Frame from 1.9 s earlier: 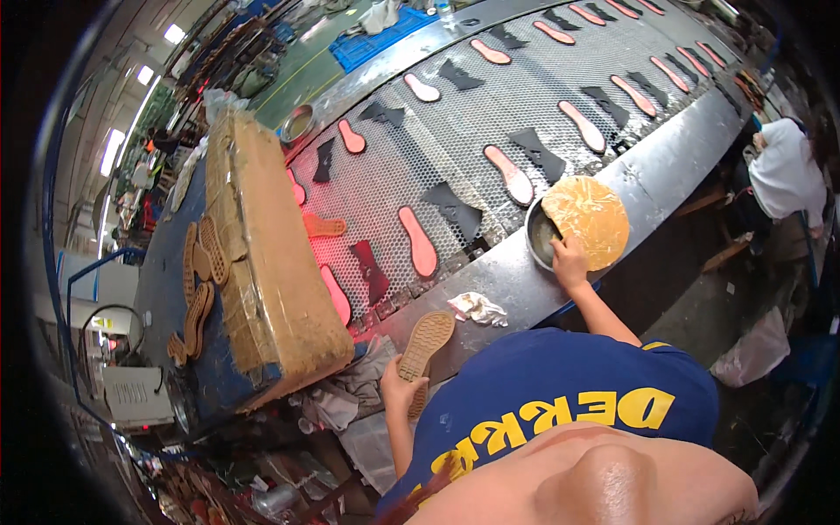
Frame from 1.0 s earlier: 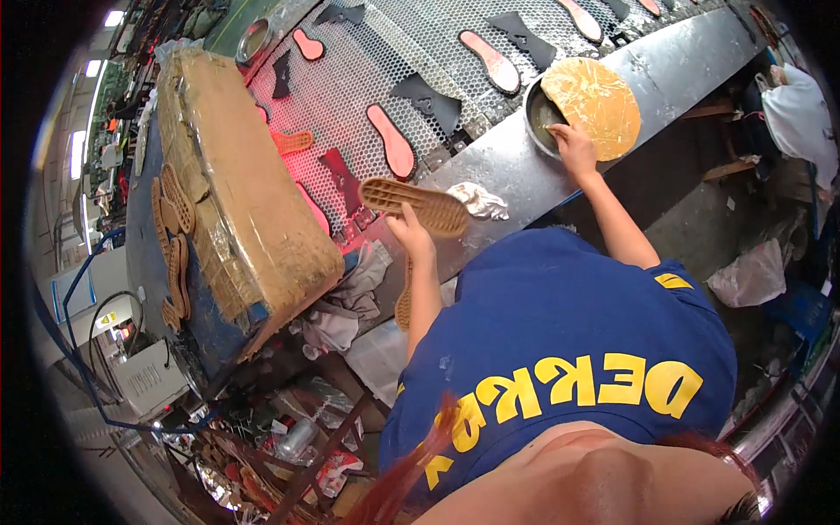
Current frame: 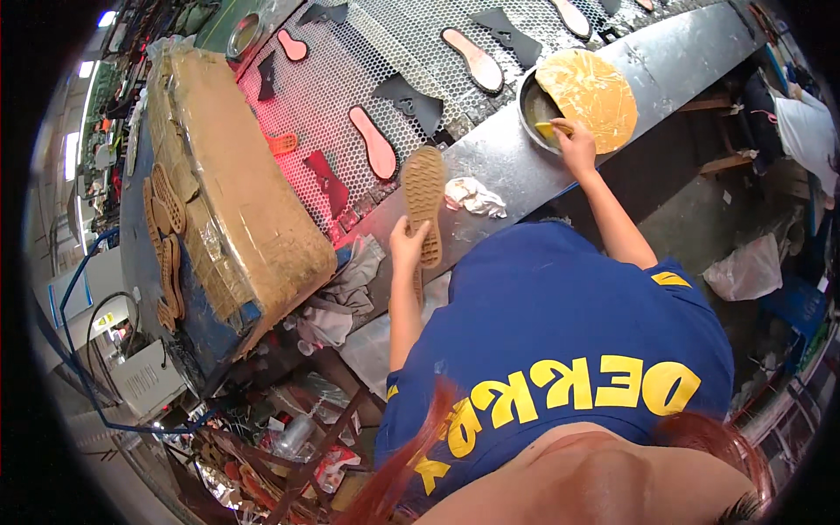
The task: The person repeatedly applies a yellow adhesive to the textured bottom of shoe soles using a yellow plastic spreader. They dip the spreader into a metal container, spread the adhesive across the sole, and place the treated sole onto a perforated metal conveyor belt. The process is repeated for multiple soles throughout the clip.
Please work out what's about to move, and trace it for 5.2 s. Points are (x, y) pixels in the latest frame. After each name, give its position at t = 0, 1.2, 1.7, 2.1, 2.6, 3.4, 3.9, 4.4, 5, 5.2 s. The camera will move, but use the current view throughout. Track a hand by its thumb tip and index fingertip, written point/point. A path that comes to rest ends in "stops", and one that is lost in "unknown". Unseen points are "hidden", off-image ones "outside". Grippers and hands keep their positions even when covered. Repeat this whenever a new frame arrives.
tan rubber shoe sole: (424, 205) (451, 168) (439, 174) (449, 176) (432, 170) (452, 173) (439, 190) (393, 197) (410, 195) (407, 196)
yellow plastic glue brush: (549, 129) (456, 114) (449, 174) (457, 123) (454, 199) (476, 234) (519, 104) (550, 106) stops
left hand: (430, 225)/(421, 216) (415, 209)/(457, 176) (377, 209)/(437, 170) (384, 210)/(452, 172) (366, 199)/(426, 157) (376, 174)/(455, 149) (386, 191)/(444, 174) (395, 199)/(408, 169) (435, 197)/(433, 164) (443, 201)/(436, 165)
right hand: (556, 128)/(554, 121) (478, 146)/(476, 121) (481, 194)/(475, 171) (478, 151)/(479, 127) (482, 219)/(478, 198) (511, 242)/(501, 226) (543, 106)/(533, 102) (548, 128)/(547, 125) stops

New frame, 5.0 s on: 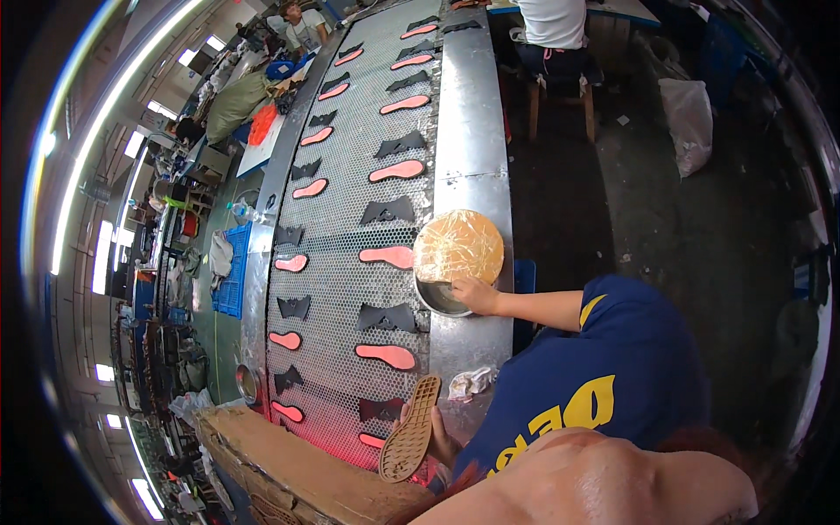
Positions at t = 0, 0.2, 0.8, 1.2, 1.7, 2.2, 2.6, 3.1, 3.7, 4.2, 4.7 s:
tan rubber shoe sole: (412, 429) (411, 431) (410, 426) (382, 431) (381, 438) (381, 439) (389, 437) (381, 435) (392, 425) (414, 409) (403, 388)
yellow plastic glue brush: (446, 285) (444, 285) (458, 300) (453, 303) (399, 355) (393, 371) (401, 393) (407, 428) (407, 441) (413, 440) (405, 354)
left hand: (425, 418)/(409, 401) (431, 417)/(410, 401) (441, 407)/(399, 414) (422, 413)/(368, 422) (431, 422)/(366, 433) (445, 424)/(374, 419) (433, 410)/(377, 409) (422, 397)/(373, 402) (417, 399)/(394, 387) (463, 379)/(431, 365) (402, 391)/(401, 370)
right hand: (459, 299)/(457, 295) (458, 296)/(458, 294) (466, 302)/(459, 302) (458, 299)/(454, 298) (424, 346)/(414, 335) (419, 373)/(409, 355) (431, 400)/(414, 380) (443, 439)/(419, 419) (450, 453)/(425, 434) (450, 447)/(431, 434) (411, 355)/(413, 340)

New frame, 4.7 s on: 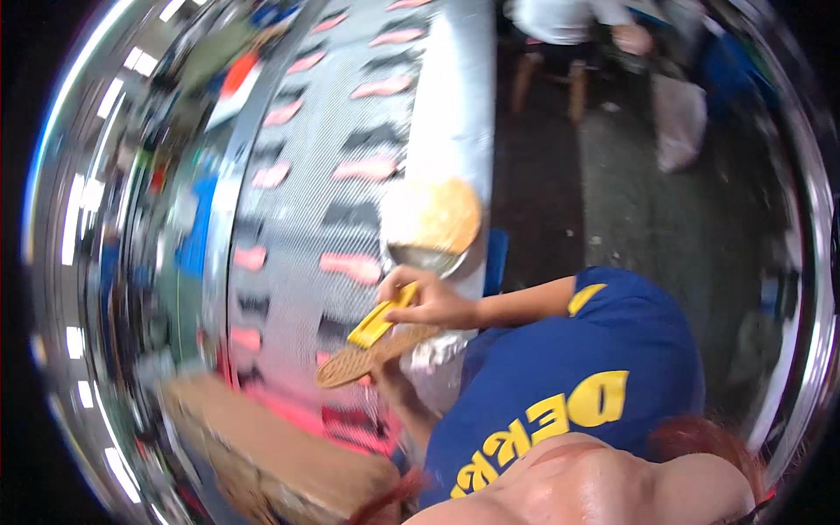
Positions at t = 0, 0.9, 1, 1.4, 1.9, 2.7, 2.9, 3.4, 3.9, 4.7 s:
tan rubber shoe sole: (374, 354) (389, 358) (386, 365) (389, 364) (402, 359) (389, 379) (403, 379) (278, 395) (297, 416) (297, 416)
tan rubber shoe sole: (456, 444) (456, 444) (456, 444) (456, 444) (456, 444) (456, 444) (456, 444) (461, 443) (466, 441) (399, 396)
yellow plastic glue brush: (381, 316) (385, 346) (373, 335) (387, 339) (397, 307) (401, 364) (376, 306) (445, 236) (439, 231) (439, 250)
left hand: (371, 357)/(370, 334) (358, 359)/(386, 329) (353, 361)/(384, 328) (358, 363)/(386, 328) (374, 346)/(391, 317) (360, 369)/(351, 346) (373, 374)/(379, 340) (306, 402)/(312, 384) (479, 433)/(487, 461) (417, 398)/(416, 399)
right hand: (387, 318)/(389, 301) (404, 343)/(389, 341) (391, 326)/(377, 323) (405, 328)/(392, 326) (403, 307)/(398, 305) (401, 356)/(392, 357) (382, 303)/(370, 299) (450, 232)/(442, 226) (436, 229)/(428, 223) (441, 254)/(435, 250)

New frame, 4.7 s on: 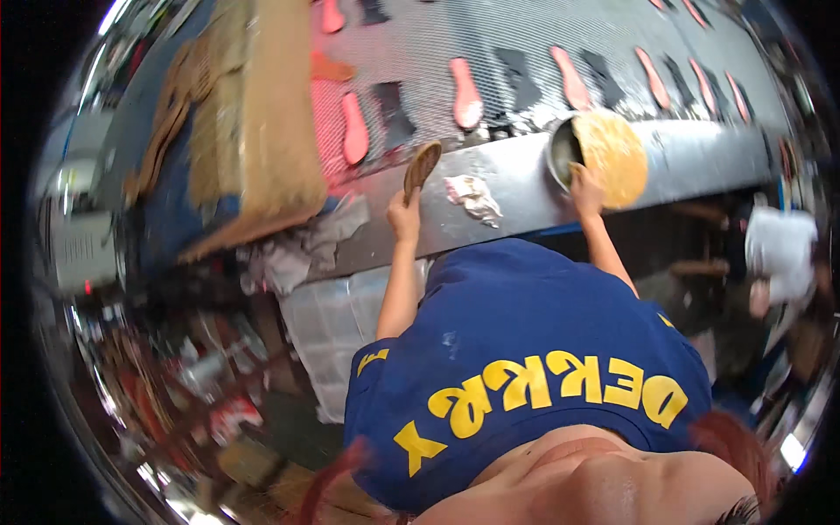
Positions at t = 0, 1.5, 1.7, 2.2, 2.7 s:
tan rubber shoe sole: (420, 172) (525, 171) (523, 172) (502, 161) (497, 159)
yellow plastic glue brush: (576, 169) (562, 140) (558, 146) (518, 194) (513, 191)
left hand: (415, 189)/(412, 189) (502, 173)/(526, 165) (493, 167)/(525, 165) (437, 141)/(498, 133) (440, 134)/(503, 134)
right hand: (574, 172)/(575, 165) (556, 160)/(568, 145) (557, 168)/(565, 150) (528, 222)/(532, 202) (520, 217)/(527, 197)

